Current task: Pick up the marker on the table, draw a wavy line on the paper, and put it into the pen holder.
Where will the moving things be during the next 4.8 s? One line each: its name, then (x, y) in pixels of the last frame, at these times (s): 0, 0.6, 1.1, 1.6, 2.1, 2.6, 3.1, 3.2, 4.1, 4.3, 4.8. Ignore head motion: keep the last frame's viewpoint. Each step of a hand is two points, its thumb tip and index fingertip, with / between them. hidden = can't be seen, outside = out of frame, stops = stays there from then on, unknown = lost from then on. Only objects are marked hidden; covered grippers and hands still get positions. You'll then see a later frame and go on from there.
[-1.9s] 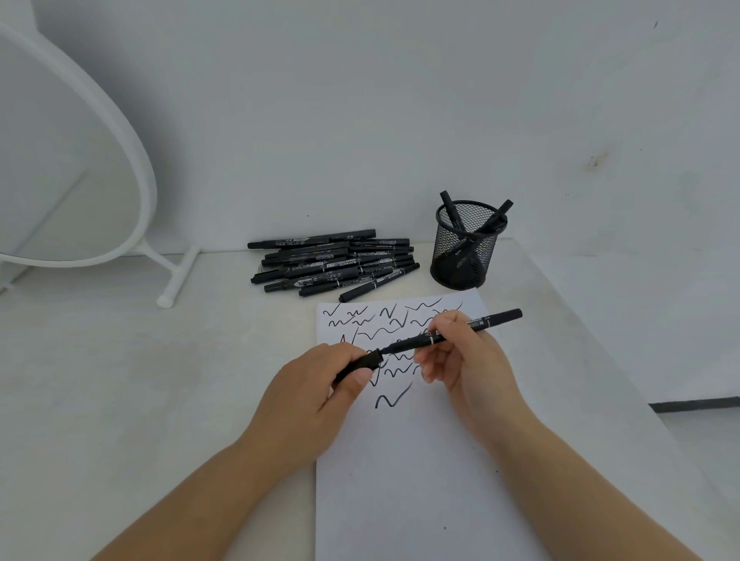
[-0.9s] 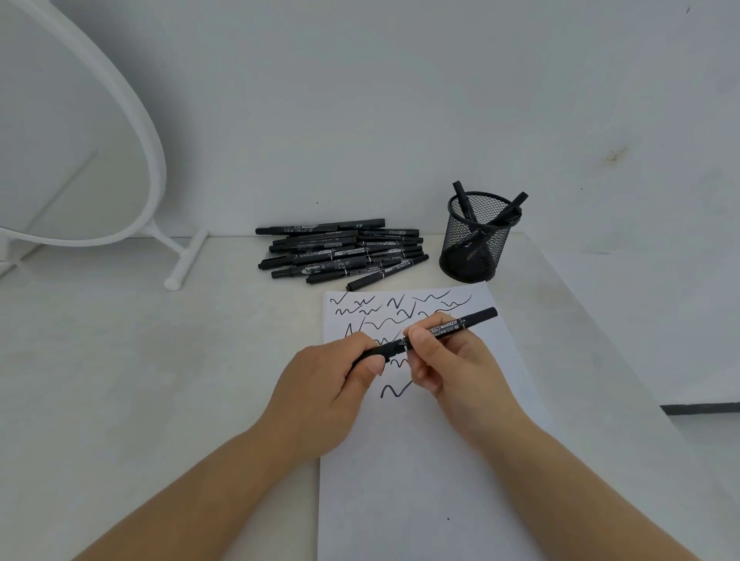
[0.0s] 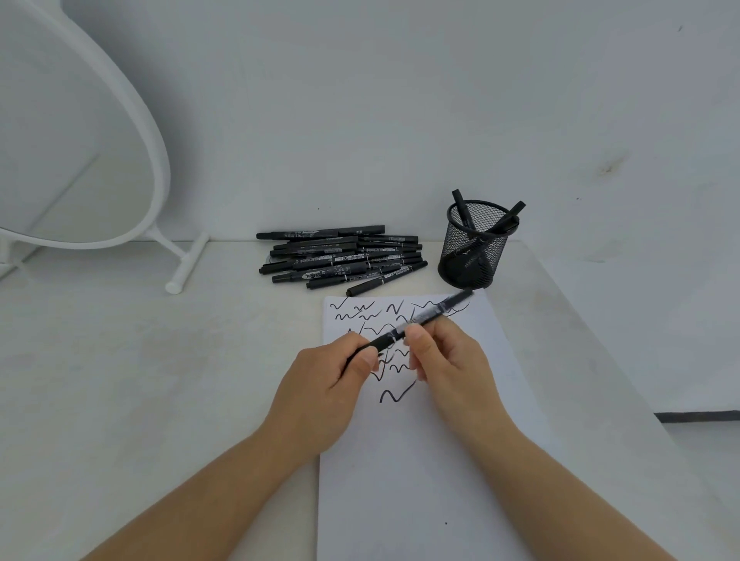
black marker: (410, 324) (424, 299) (504, 191) (488, 214) (479, 240) (494, 242) stops
black marker: (325, 272) (325, 272) (325, 272) (329, 266) (325, 270) (389, 260) (467, 372) (476, 380) (523, 294) (513, 298) (515, 299)
left hand: (370, 346)/(372, 371) (392, 312)/(385, 344) (291, 273)/(292, 261) (296, 273)/(288, 266) (303, 279)/(298, 273) (356, 291)/(363, 288) (402, 372)/(385, 365) (408, 371)/(395, 377) (404, 336)/(400, 340) (395, 341)/(393, 347) (396, 342)/(392, 347)
right hand: (407, 322)/(409, 350) (420, 323)/(403, 313) (505, 180)/(516, 148) (482, 202)/(491, 166) (480, 213)/(483, 197) (404, 281)/(400, 276) (436, 339)/(427, 364) (446, 341)/(444, 372) (488, 290)/(492, 303) (483, 302)/(485, 307) (488, 304)/(492, 313)

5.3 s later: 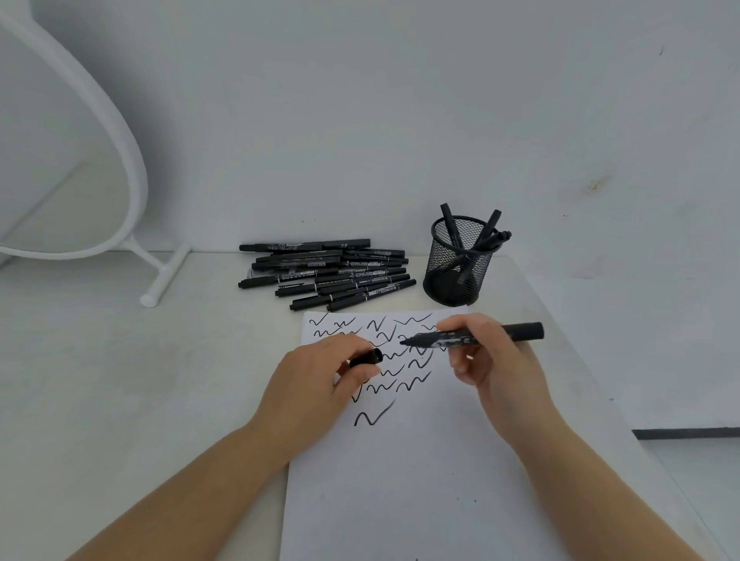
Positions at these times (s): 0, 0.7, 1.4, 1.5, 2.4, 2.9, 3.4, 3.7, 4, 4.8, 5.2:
black marker: (473, 335) (436, 361) (462, 374) (461, 374) (421, 340) (404, 309) (483, 202) (467, 221) (459, 232) (460, 249) (460, 249)
black marker: (298, 260) (298, 260) (298, 260) (298, 260) (298, 260) (298, 260) (301, 258) (302, 259) (300, 257) (441, 337) (462, 348)
left hand: (373, 361)/(377, 358) (391, 376)/(389, 372) (410, 388)/(396, 404) (408, 389)/(396, 406) (371, 350)/(374, 361) (365, 310)/(367, 309) (262, 258)/(277, 252) (270, 264)/(273, 257) (268, 261)/(268, 258) (403, 348)/(384, 346) (409, 365)/(410, 406)
right hand: (466, 320)/(436, 331) (431, 351)/(438, 365) (444, 364)/(459, 383) (447, 366)/(460, 385) (463, 313)/(462, 329) (402, 331)/(402, 313) (475, 206)/(503, 143) (457, 217)/(460, 181) (453, 223)/(456, 205) (424, 319)/(433, 345) (445, 336)/(452, 356)

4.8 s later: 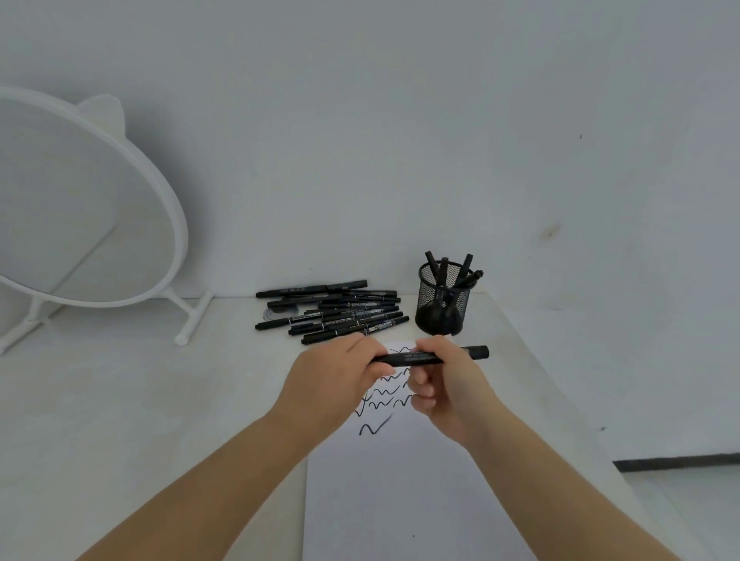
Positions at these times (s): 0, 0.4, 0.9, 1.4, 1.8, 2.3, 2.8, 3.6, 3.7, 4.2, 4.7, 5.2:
black marker: (425, 357) (442, 365) (497, 340) (485, 343) (470, 346) (492, 342) (442, 362) (418, 385) (424, 386) (434, 391) (435, 394) (399, 373)
left hand: (395, 364)/(381, 365) (401, 378)/(402, 408) (359, 380)/(365, 403) (371, 392)/(375, 393) (375, 400)/(381, 396) (375, 402)/(381, 398) (375, 399)/(378, 396) (379, 397)/(380, 403) (384, 399)/(382, 406) (387, 401)/(384, 420) (387, 408)/(388, 434) (350, 368)/(358, 387)
right hand: (412, 343)/(419, 362) (428, 356)/(433, 370) (476, 328)/(469, 337) (463, 338)/(469, 347) (448, 343)/(450, 349) (471, 338)/(471, 344) (439, 347)/(417, 360) (414, 375)/(402, 381) (415, 370)/(405, 386) (421, 383)/(422, 398) (416, 384)/(414, 402) (408, 370)/(408, 372)

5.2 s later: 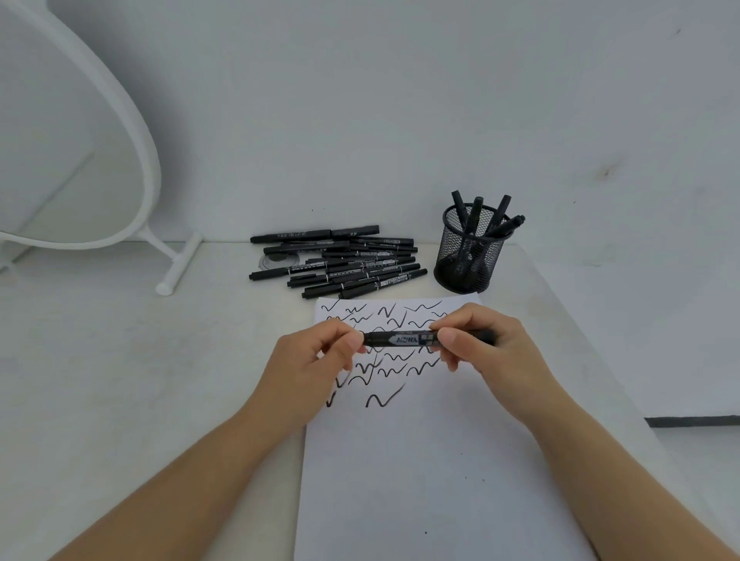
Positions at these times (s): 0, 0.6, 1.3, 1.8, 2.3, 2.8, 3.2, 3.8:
black marker: (419, 338) (419, 251) (490, 184) (468, 214) (463, 216) (470, 223) stops
black marker: (297, 236) (297, 236) (302, 237) (296, 236) (301, 226) (429, 298) (460, 346) (630, 302)
left hand: (359, 331)/(368, 353) (336, 251)/(341, 264) (273, 235)/(275, 227) (270, 238)/(273, 238) (279, 227)/(280, 228) (409, 312)/(401, 306) (415, 356)/(408, 364) (367, 336)/(350, 377)
right hand: (429, 335)/(430, 339) (411, 259)/(402, 237) (499, 168)/(506, 115) (464, 180)/(456, 179) (457, 194)/(463, 164) (412, 284)/(397, 307) (434, 330)/(437, 354) (580, 285)/(585, 295)

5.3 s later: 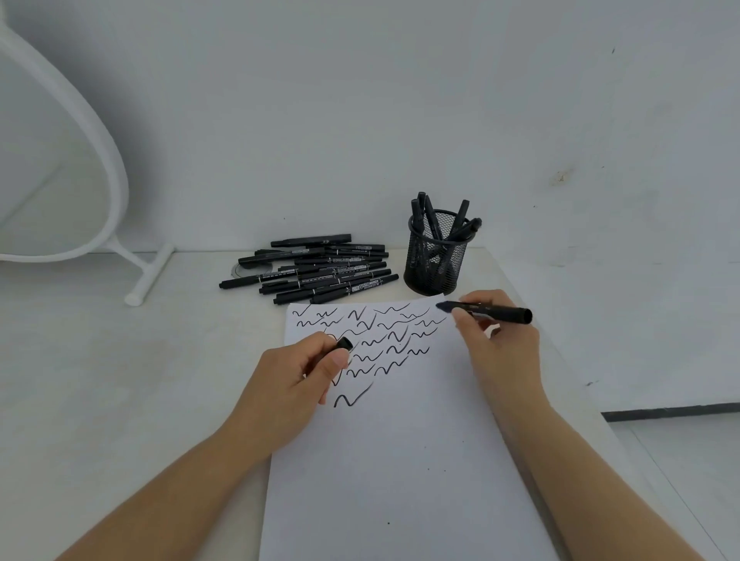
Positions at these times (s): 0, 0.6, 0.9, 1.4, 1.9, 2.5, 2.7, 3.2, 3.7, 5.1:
black marker: (486, 310) (435, 323) (401, 336) (412, 353) (425, 359) (424, 357) (406, 347) (375, 352) (471, 176) hidden
black marker: (311, 241) (311, 241) (311, 241) (311, 241) (311, 241) (311, 241) (311, 241) (311, 241) (316, 239) (313, 226)
left hand: (344, 347)/(339, 371) (347, 356)/(351, 368) (350, 361)/(352, 372) (360, 368)/(360, 381) (366, 377)/(362, 396) (365, 378)/(365, 410) (355, 360)/(363, 376) (343, 344)/(338, 359) (308, 245)/(315, 252) (291, 220)/(291, 221)
right hand: (457, 312)/(458, 306) (430, 312)/(428, 318) (404, 323)/(404, 332) (406, 322)/(397, 356) (409, 339)/(415, 367) (405, 336)/(410, 369) (410, 321)/(422, 350) (355, 348)/(355, 335) (463, 175)/(462, 160) (440, 216)/(439, 190)

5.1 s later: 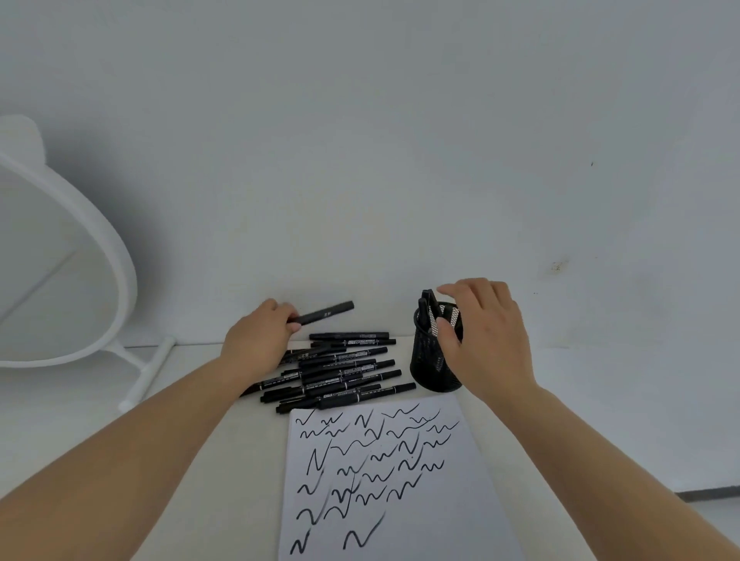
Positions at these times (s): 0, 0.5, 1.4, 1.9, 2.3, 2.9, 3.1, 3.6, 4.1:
black marker: (317, 315) (423, 447) (587, 455) (517, 460) (502, 451) (540, 440) (484, 430) (439, 484) (411, 501)
left hand: (296, 315)/(295, 314) (383, 460)/(380, 466) (345, 524)/outside (364, 495)/(357, 527) (373, 529)/(370, 532) (376, 529)/(369, 544) (369, 518)/(374, 511) (368, 518)/(368, 522) (361, 517)/(353, 535)
right hand: (446, 320)/(443, 294) (418, 410)/(398, 435) (533, 418)/(559, 448) (484, 434)/(488, 447) (472, 432)/(480, 448) (504, 412)/(510, 414) (467, 402)/(457, 415) (431, 454)/(434, 474) (406, 471)/(404, 492)

